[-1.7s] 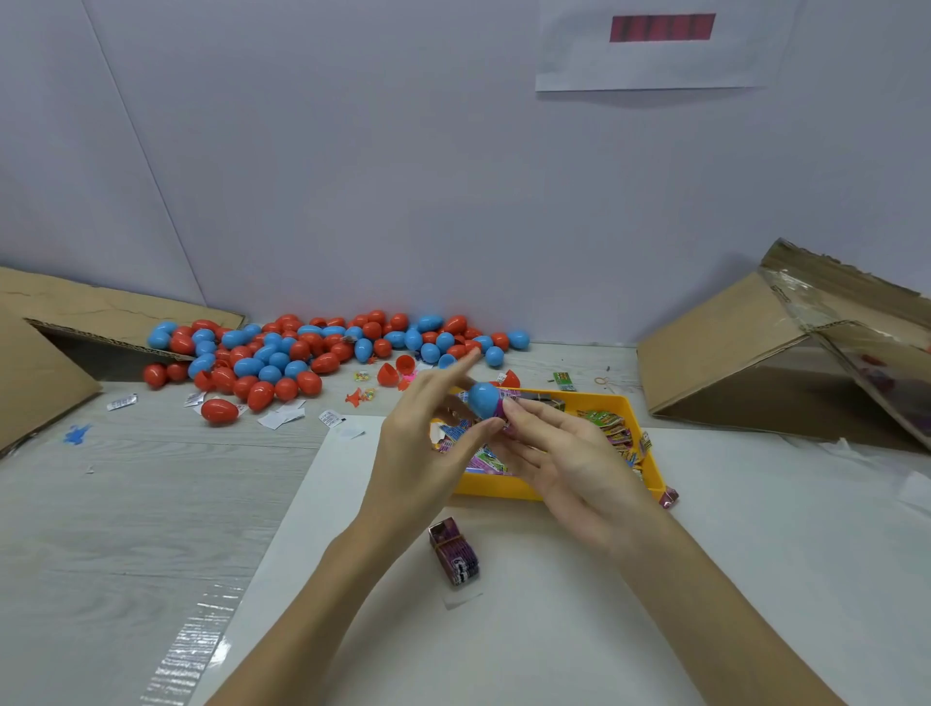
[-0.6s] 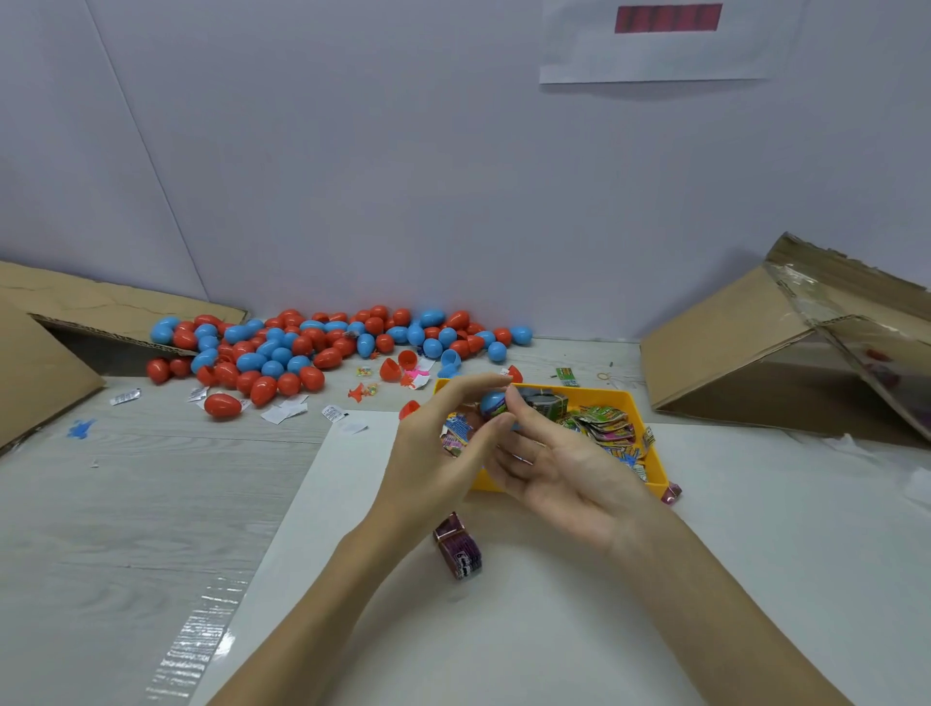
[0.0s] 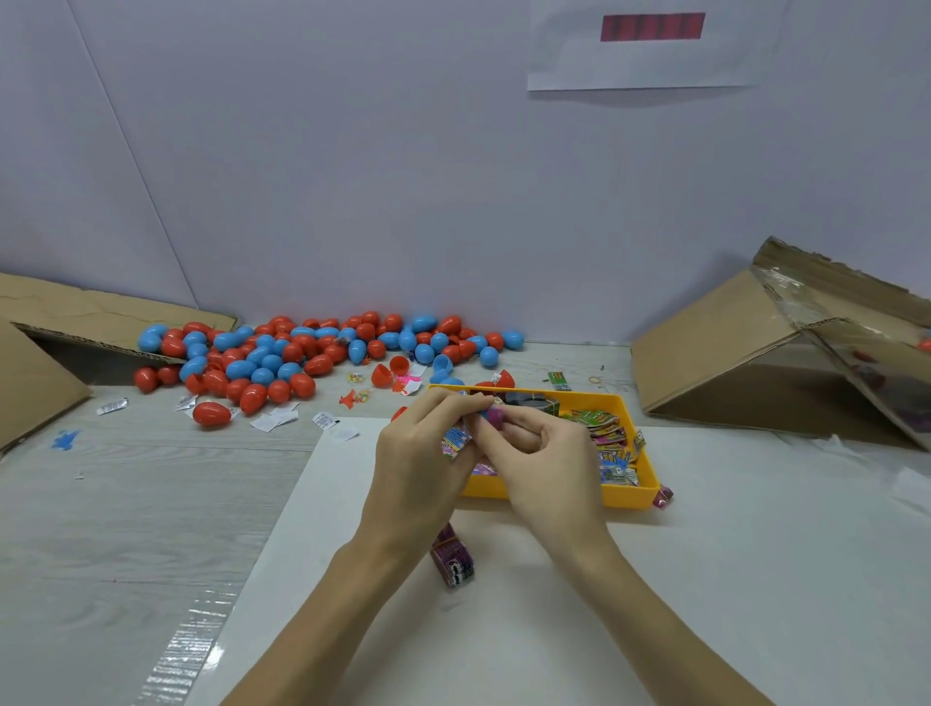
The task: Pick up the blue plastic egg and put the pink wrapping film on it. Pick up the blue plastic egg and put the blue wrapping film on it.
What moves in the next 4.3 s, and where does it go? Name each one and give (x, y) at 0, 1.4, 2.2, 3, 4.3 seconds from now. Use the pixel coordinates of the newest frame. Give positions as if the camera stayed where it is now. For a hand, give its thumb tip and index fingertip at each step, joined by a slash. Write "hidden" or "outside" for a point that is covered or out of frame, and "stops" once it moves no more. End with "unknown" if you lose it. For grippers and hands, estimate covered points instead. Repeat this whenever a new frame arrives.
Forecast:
blue plastic egg: (483, 418) outside stops
pink wrapping film: (493, 416) (916, 324) hidden hidden hidden
blue plastic egg: (423, 354) (423, 354) hidden (479, 391) (469, 397)
left hand: (481, 438)/(486, 397) (470, 428)/(465, 433) (437, 350)/(445, 328) (488, 395)/(489, 374) (458, 392)/(468, 383)
right hand: (465, 414)/(481, 404) (699, 327)/(662, 329) (572, 384)/(548, 412) (566, 393)/(547, 414) (508, 450)/(519, 433)

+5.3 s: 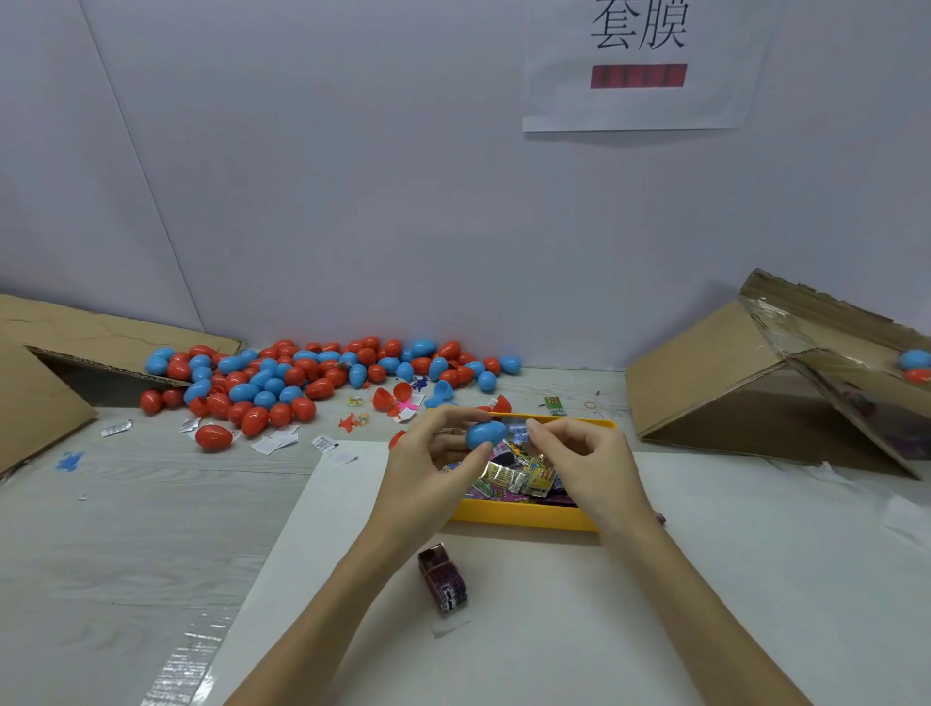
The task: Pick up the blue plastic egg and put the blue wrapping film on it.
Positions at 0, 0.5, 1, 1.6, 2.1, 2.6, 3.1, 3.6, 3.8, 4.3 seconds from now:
blue plastic egg: (486, 434) (491, 438) (487, 438) (489, 432) (486, 432) (487, 429) (492, 428) (498, 431) (501, 434) (507, 439)
blue wrapping film: (521, 431) (513, 435) (509, 433) (509, 420) (507, 418) (510, 419) (509, 424) (510, 447) stops
left hand: (489, 446)/(488, 420) (494, 448)/(493, 420) (494, 442)/(495, 423) (502, 446)/(492, 414) (500, 440)/(494, 409) (498, 440)/(492, 402) (507, 446)/(494, 397) (499, 439)/(498, 397) (497, 434)/(504, 403) (500, 434)/(508, 414)
right hand: (532, 421)/(523, 438) (522, 427)/(514, 442) (512, 446)/(502, 432) (512, 427)/(510, 415) (510, 425)/(509, 411) (512, 421)/(507, 408) (512, 416)/(501, 415) (508, 419)/(478, 440) (507, 421)/(478, 444) (511, 410)/(474, 436)

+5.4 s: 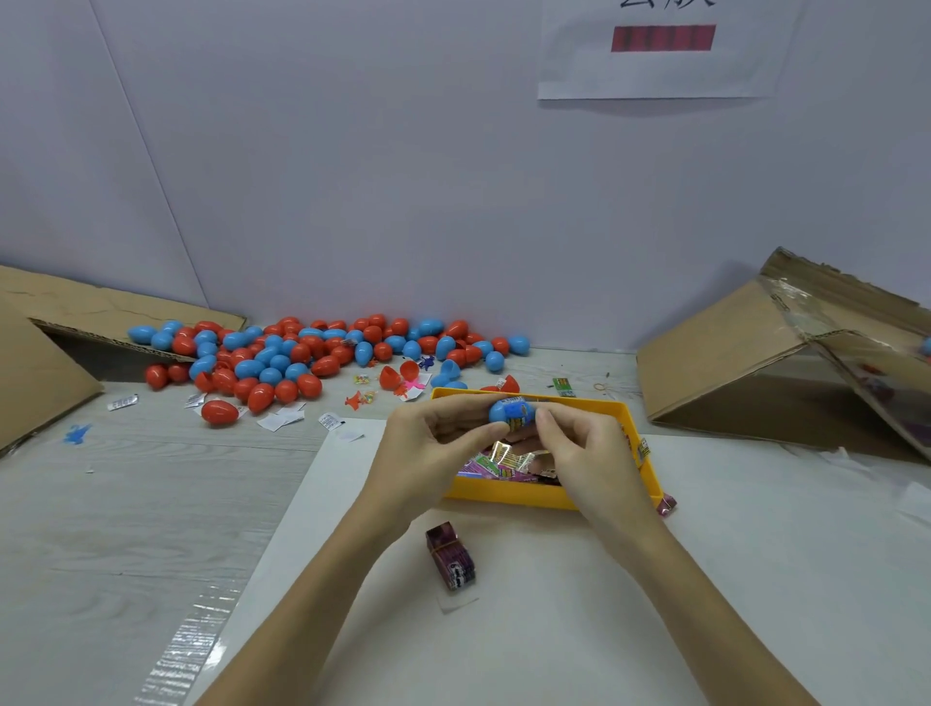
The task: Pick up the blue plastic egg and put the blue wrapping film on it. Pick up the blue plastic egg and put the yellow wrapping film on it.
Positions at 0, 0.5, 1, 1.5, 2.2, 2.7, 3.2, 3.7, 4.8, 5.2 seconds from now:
blue plastic egg: (511, 413) (504, 410) (508, 423) (907, 324) outside stops
blue wrapping film: (514, 415) (507, 411) (505, 423) (907, 324) outside stops
blue plastic egg: (445, 346) (445, 346) (445, 346) (445, 346) (463, 353) (476, 358) (503, 418) (511, 423) (471, 408) (469, 408)
left hand: (502, 429)/(504, 396) (494, 414)/(501, 400) (495, 413)/(498, 388) (462, 390)/(482, 409) (468, 340)/(459, 338) (488, 374)/(471, 348) (506, 424)/(506, 405) (522, 447)/(523, 401) (482, 420)/(475, 390) (482, 419)/(474, 386)
right hand: (539, 409)/(514, 403) (531, 403)/(521, 390) (505, 431)/(505, 407) (719, 299)/(690, 302) (564, 408)/(549, 422) (567, 407)/(552, 421) (530, 417)/(517, 392) (515, 412)/(516, 431) (507, 453)/(522, 448) (526, 435)/(525, 440)

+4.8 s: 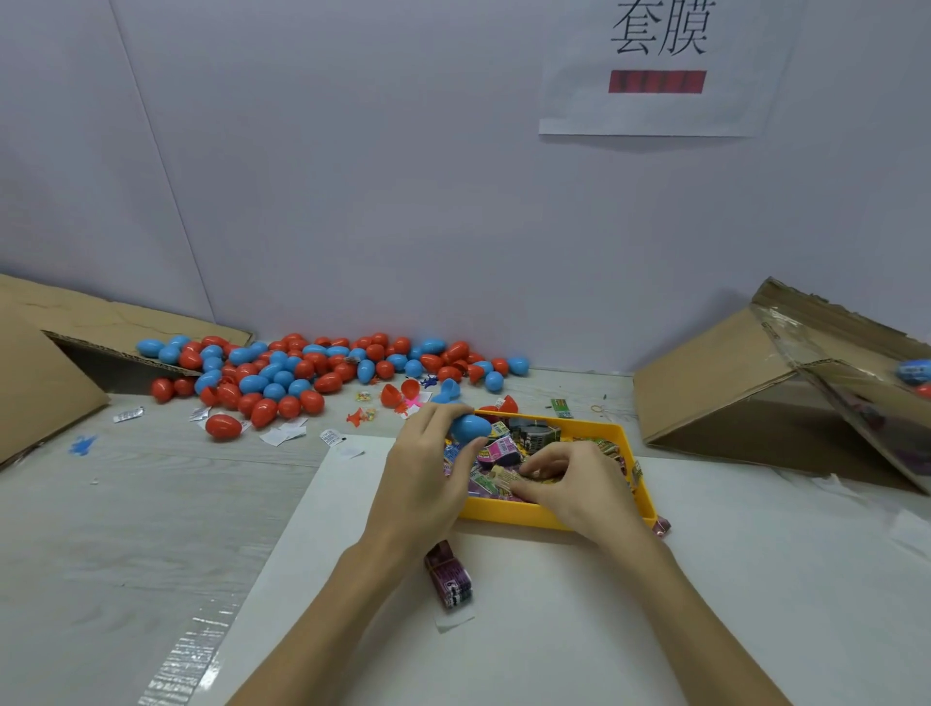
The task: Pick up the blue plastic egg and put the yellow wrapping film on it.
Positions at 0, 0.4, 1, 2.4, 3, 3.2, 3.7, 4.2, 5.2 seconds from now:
blue plastic egg: (470, 428) (469, 428) (487, 437) (499, 430) (502, 426) (503, 430) (507, 436) (517, 446) (519, 442)
yellow wrapping film: (508, 476) (512, 459) (531, 433) (522, 418) (520, 425) (518, 437) (517, 449) (520, 450) (526, 440)
left hand: (480, 440)/(474, 410) (480, 439)/(473, 406) (502, 450)/(489, 415) (505, 444)/(489, 391) (509, 449)/(500, 405) (511, 447)/(505, 398) (509, 447)/(507, 405) (504, 438)/(510, 412) (505, 458)/(507, 422)
right hand: (504, 473)/(520, 468) (523, 455)/(523, 460) (541, 432)/(537, 431) (523, 426)/(519, 412) (520, 424)/(510, 421) (517, 426)/(492, 429) (511, 421)/(479, 441) (517, 413)/(485, 435) (543, 419)/(528, 418)

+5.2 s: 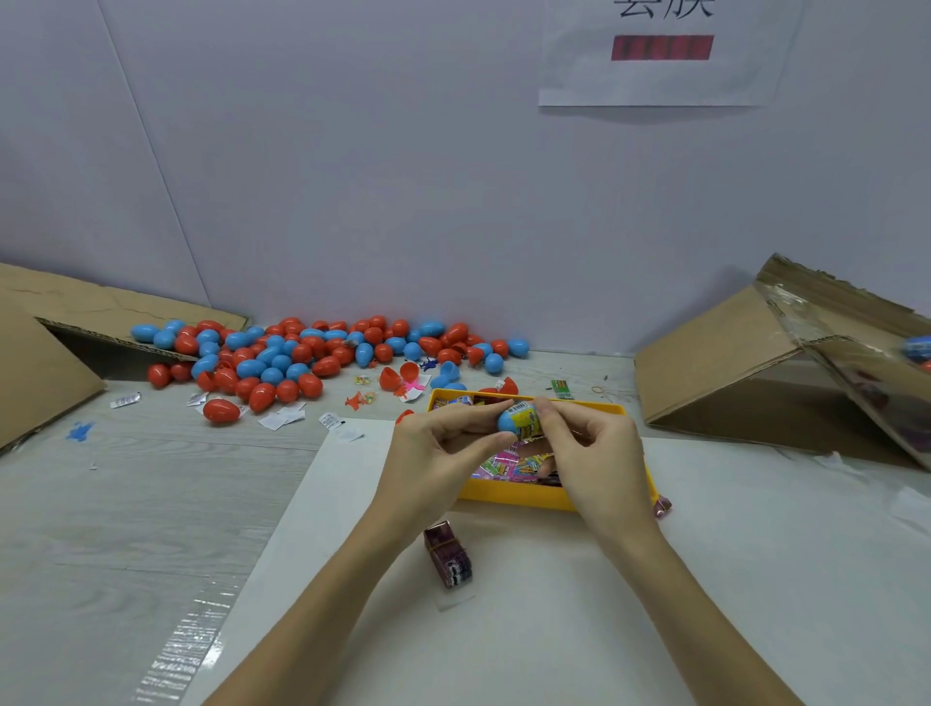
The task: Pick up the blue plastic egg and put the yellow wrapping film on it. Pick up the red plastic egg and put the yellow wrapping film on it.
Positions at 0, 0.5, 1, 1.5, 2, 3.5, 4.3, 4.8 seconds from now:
blue plastic egg: (519, 422) (514, 422) (576, 368) (926, 349) stops
yellow wrapping film: (527, 421) (517, 422) (579, 378) (920, 348) stops
red plastic egg: (455, 333) (455, 333) (455, 333) (455, 333) hidden (489, 414) (471, 408) (482, 429)
yellow wrapping film: hidden hidden hidden hidden hidden hidden (541, 446) (537, 412)
left hand: (505, 439)/(507, 403) (507, 432)/(504, 400) (476, 401)/(479, 371) (451, 402)/(463, 409) (460, 344)/(460, 347) (497, 410)/(485, 410) (457, 389)/(479, 395) (516, 426)/(509, 413)
right hand: (543, 399)/(529, 399) (532, 400)/(519, 417) (585, 374)/(562, 375) (596, 387)/(570, 396) (560, 402)/(544, 423) (501, 432)/(492, 373) (546, 436)/(553, 438) (547, 404)/(544, 400)

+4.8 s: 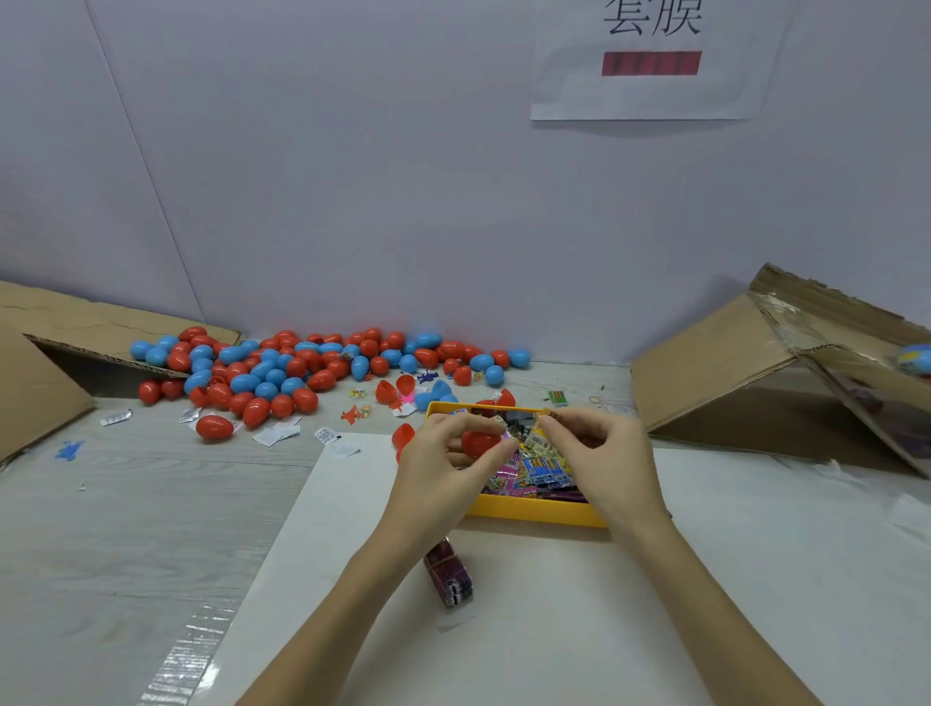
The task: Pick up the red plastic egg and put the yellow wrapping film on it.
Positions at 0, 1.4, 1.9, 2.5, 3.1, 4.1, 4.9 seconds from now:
red plastic egg: (480, 443) (501, 429) (491, 417) (490, 417) (498, 415) (501, 443) (498, 437)
yellow wrapping film: (535, 425) (525, 423) (511, 410) (507, 406) (514, 419) (500, 442) (499, 434)
left hand: (514, 439)/(508, 427) (508, 436)/(505, 404) (498, 423)/(492, 400) (495, 421)/(491, 400) (505, 434)/(493, 369) (481, 426)/(498, 412) (509, 448)/(502, 412)
right hand: (546, 416)/(542, 412) (529, 416)/(524, 418) (516, 421)/(524, 401) (517, 421)/(520, 393) (514, 417)/(496, 416) (498, 420)/(461, 435) (520, 433)/(500, 422)

